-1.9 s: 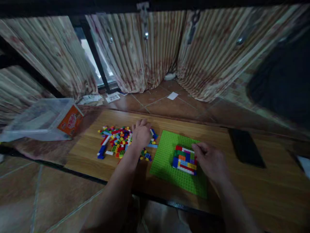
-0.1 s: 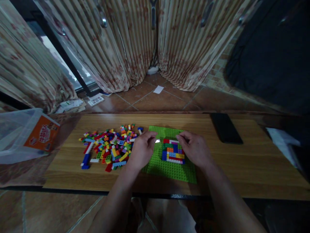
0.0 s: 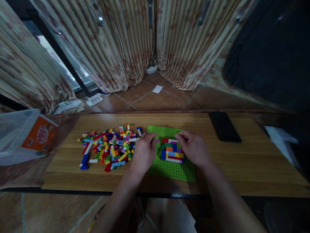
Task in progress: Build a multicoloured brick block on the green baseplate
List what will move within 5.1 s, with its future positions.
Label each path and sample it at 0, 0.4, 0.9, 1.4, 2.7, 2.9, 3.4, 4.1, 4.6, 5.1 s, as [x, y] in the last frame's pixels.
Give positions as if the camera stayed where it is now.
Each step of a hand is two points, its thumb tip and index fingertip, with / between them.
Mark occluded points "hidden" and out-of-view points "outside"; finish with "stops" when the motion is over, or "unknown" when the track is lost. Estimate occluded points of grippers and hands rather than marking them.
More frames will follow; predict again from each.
small pink brick: [158, 140] [162, 144] [163, 145] [163, 147] hidden hidden hidden hidden hidden hidden
left hand: [156, 140]/[160, 137] [163, 147]/[165, 141] [165, 149]/[164, 141] [161, 144]/[164, 140] [160, 144]/[163, 144] [161, 144]/[165, 144] [164, 146]/[165, 145] [165, 146]/[163, 144] [163, 145]/[164, 145] [164, 146]/[165, 146]

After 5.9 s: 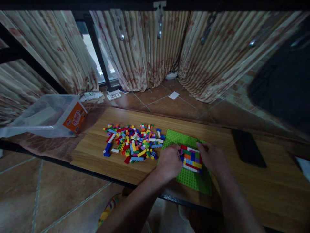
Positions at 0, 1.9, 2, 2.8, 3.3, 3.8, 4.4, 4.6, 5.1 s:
left hand: [178, 153]/[182, 155] [206, 177]/[217, 172] [217, 188]/[227, 185] [251, 223]/[254, 222] [249, 224]/[253, 228] [248, 221]/[253, 228] [245, 218]/[253, 224] [252, 225]/[255, 223] [188, 162]/[193, 160]

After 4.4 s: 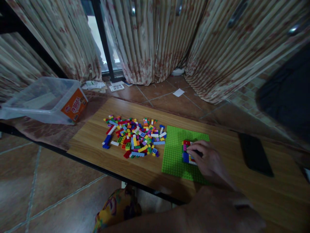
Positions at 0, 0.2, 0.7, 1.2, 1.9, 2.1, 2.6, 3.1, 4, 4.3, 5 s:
left hand: [252, 229]/outside outside [192, 163]/[197, 160] [180, 157]/[185, 150] [181, 158]/[185, 153] [181, 158]/[184, 152] [181, 159]/[185, 152] [181, 158]/[185, 153] [178, 157]/[184, 151] [171, 144]/[177, 141] [153, 132]/[158, 132]
right hand: [188, 149]/[186, 151] [188, 149]/[187, 151] [190, 149]/[186, 150] [191, 149]/[188, 150] [189, 150]/[185, 151] [189, 150]/[185, 151] [188, 149]/[185, 149] [191, 149]/[189, 149] [191, 147]/[189, 147] [200, 143]/[198, 144] [169, 144]/[161, 138]

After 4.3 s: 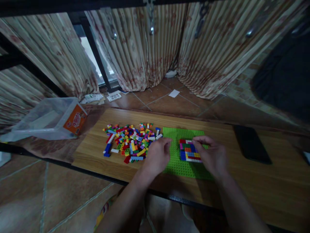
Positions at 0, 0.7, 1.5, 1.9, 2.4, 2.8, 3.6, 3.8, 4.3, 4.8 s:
left hand: [166, 144]/[172, 141] [149, 136]/[154, 135] [150, 136]/[155, 134] [145, 134]/[150, 133] [144, 134]/[150, 133] [155, 140]/[161, 140] [178, 155]/[185, 152] stops
right hand: [194, 140]/[192, 141] [165, 146]/[158, 141] [159, 149]/[157, 148] [161, 150]/[158, 151] [156, 158]/[156, 159] [175, 149]/[174, 150] [183, 150]/[182, 151] [183, 150]/[182, 150] [184, 149]/[183, 152] [185, 148]/[184, 152]

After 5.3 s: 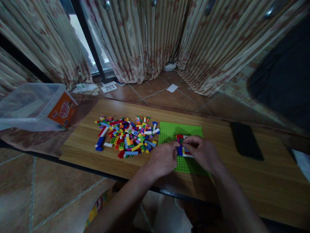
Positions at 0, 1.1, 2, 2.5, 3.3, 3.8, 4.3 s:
left hand: [176, 151]/[182, 147] [167, 143]/[175, 140] [149, 126]/[153, 123] [152, 131]/[158, 130] [175, 150]/[180, 153] stops
right hand: [184, 143]/[183, 144] [185, 142]/[183, 143] [152, 153]/[149, 153] [156, 147]/[154, 149] [179, 145]/[176, 144] stops

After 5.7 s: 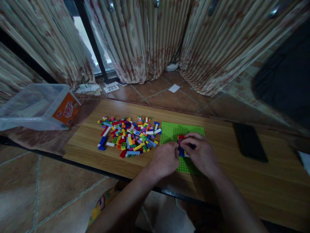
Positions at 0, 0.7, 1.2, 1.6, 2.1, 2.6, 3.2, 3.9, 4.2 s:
green baseplate with multicoloured brick block: [184, 148] [184, 148] [184, 148] [184, 148] [193, 149] [203, 158] [191, 153] [186, 151] [186, 151]
left hand: [177, 151]/[181, 153] [177, 152]/[180, 153] [178, 151]/[180, 151] [177, 152]/[180, 153] [185, 158]/[185, 153] [188, 152]/[187, 153] [177, 135]/[177, 136] [207, 151]/[200, 136] [202, 156]/[198, 138]
right hand: [182, 143]/[180, 146] [183, 143]/[183, 143] [183, 143]/[182, 143] [183, 143]/[180, 142] [197, 136]/[192, 136] [209, 141]/[210, 149] [201, 143]/[197, 146] [208, 142]/[200, 141] [200, 141]/[196, 143]

